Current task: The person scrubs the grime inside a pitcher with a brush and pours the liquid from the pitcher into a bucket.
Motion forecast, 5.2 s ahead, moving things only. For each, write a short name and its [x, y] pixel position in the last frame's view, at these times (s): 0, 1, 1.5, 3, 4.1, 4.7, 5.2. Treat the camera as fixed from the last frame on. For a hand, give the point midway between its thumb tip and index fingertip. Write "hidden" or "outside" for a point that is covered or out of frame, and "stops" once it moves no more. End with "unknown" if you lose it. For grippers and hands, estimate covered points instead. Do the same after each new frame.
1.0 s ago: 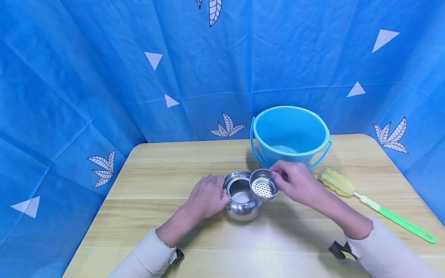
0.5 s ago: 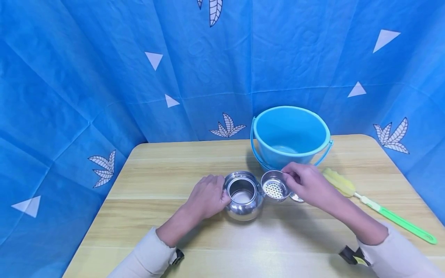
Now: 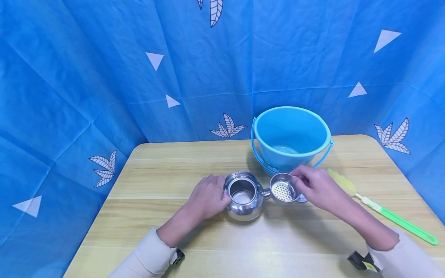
round perforated steel strainer: [284, 189] [300, 192] [303, 195] [292, 205] [289, 206] stops
right hand: [290, 180] [307, 184] [310, 187] [298, 197] [294, 198] [299, 196] [316, 194]

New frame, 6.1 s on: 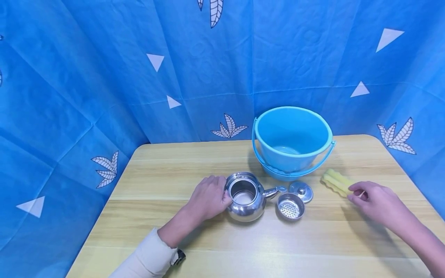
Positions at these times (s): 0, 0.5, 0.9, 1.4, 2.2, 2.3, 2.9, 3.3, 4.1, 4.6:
yellow sponge brush with green handle: [378, 207] [378, 207] [378, 207] [378, 206] [379, 207] [378, 207] [378, 203] [378, 203] [369, 203] [367, 205]
right hand: [348, 194] [359, 198] [368, 200] [370, 205] [371, 208] [371, 207] [369, 202] [368, 203] [358, 203] [356, 205]

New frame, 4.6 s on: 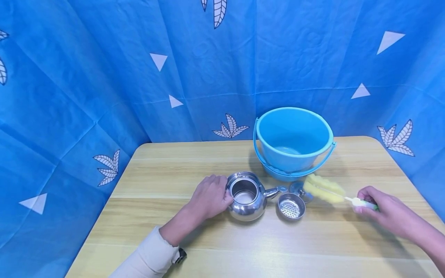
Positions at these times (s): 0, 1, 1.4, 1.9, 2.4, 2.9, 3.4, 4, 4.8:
yellow sponge brush with green handle: [367, 205] [356, 198] [350, 194] [341, 190] [330, 185] [318, 182] [305, 179] [295, 178] [272, 173]
right hand: [355, 206] [345, 199] [339, 196] [330, 190] [319, 188] [307, 185] [295, 182] [283, 181] [266, 175]

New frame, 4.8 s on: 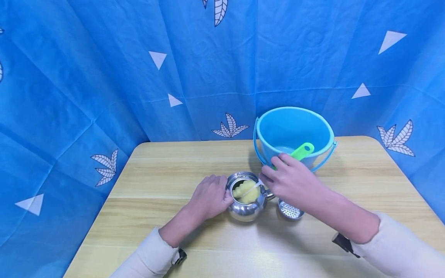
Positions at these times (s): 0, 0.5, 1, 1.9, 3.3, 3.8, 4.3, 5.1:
yellow sponge brush with green handle: [273, 173] [265, 177] [260, 178] [251, 178] [243, 173] [251, 167] [253, 169] [254, 172]
right hand: [267, 176] [256, 182] [249, 184] [240, 183] [237, 179] [246, 179] [246, 180] [242, 179]

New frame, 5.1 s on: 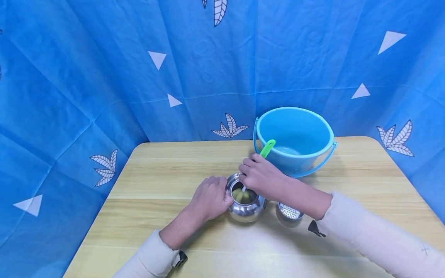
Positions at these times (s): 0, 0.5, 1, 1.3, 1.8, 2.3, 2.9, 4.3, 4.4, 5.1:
yellow sponge brush with green handle: [254, 172] [255, 172] [257, 175] [259, 178] [256, 183] [252, 184] [255, 171] [261, 181] [260, 181] [267, 179]
right hand: [242, 179] [242, 177] [241, 181] [243, 183] [248, 185] [243, 186] [245, 185] [245, 188] [244, 188] [252, 189]

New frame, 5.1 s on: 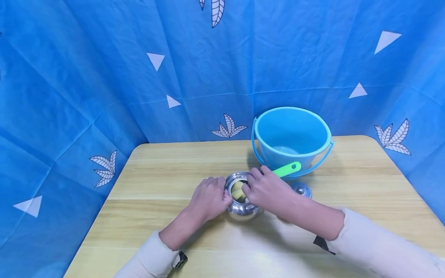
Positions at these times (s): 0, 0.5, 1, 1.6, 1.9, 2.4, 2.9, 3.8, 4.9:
yellow sponge brush with green handle: [265, 178] [271, 179] [276, 179] [280, 179] [283, 179] [289, 179] [293, 179] [300, 182] [316, 186]
right hand: [250, 188] [258, 186] [262, 187] [267, 188] [271, 187] [277, 186] [280, 185] [288, 184] [307, 188]

